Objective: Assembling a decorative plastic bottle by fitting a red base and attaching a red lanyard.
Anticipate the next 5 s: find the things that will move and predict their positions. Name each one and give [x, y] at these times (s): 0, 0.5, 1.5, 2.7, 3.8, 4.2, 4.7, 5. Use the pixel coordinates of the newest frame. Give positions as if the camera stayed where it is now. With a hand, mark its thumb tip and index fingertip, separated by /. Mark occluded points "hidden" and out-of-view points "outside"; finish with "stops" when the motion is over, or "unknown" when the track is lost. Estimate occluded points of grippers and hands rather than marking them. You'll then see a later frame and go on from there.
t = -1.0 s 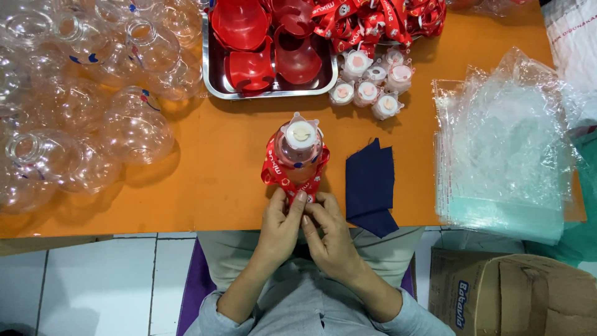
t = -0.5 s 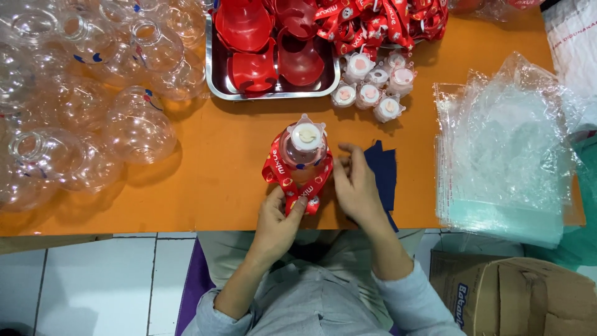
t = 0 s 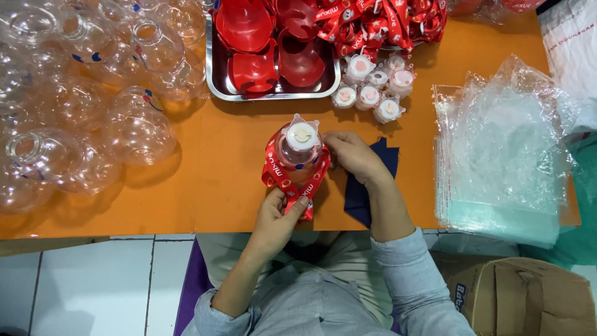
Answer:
red printed lanyard: [296, 189] [295, 188] [298, 189] [300, 181] [299, 182] [299, 179] [298, 171] [297, 170]
left hand: [308, 196]/[305, 192] [307, 195]/[305, 193] [304, 200]/[304, 196] [305, 192]/[310, 207] [296, 197]/[307, 206] [299, 194]/[301, 199] [266, 181]/[273, 171] [255, 171]/[268, 164]
right hand: [322, 137]/[312, 146] [312, 133]/[307, 134] [328, 161]/[327, 142] [316, 192]/[325, 164] [301, 190]/[304, 183] [314, 193]/[319, 183] [333, 180]/[334, 170] [337, 177]/[336, 165]

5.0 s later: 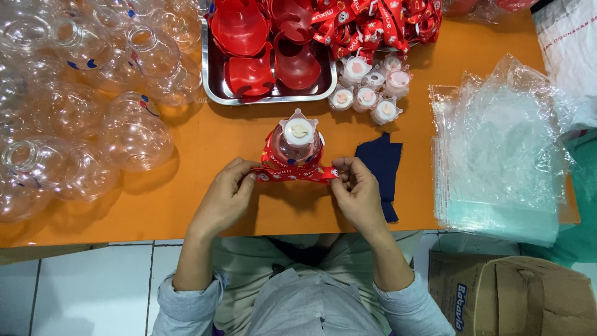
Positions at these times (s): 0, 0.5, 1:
left hand: [253, 175]/[265, 168] [254, 158]/[260, 146] [260, 158]/[264, 135]
right hand: [334, 179]/[334, 167] [330, 165]/[324, 129] [323, 158]/[317, 125]

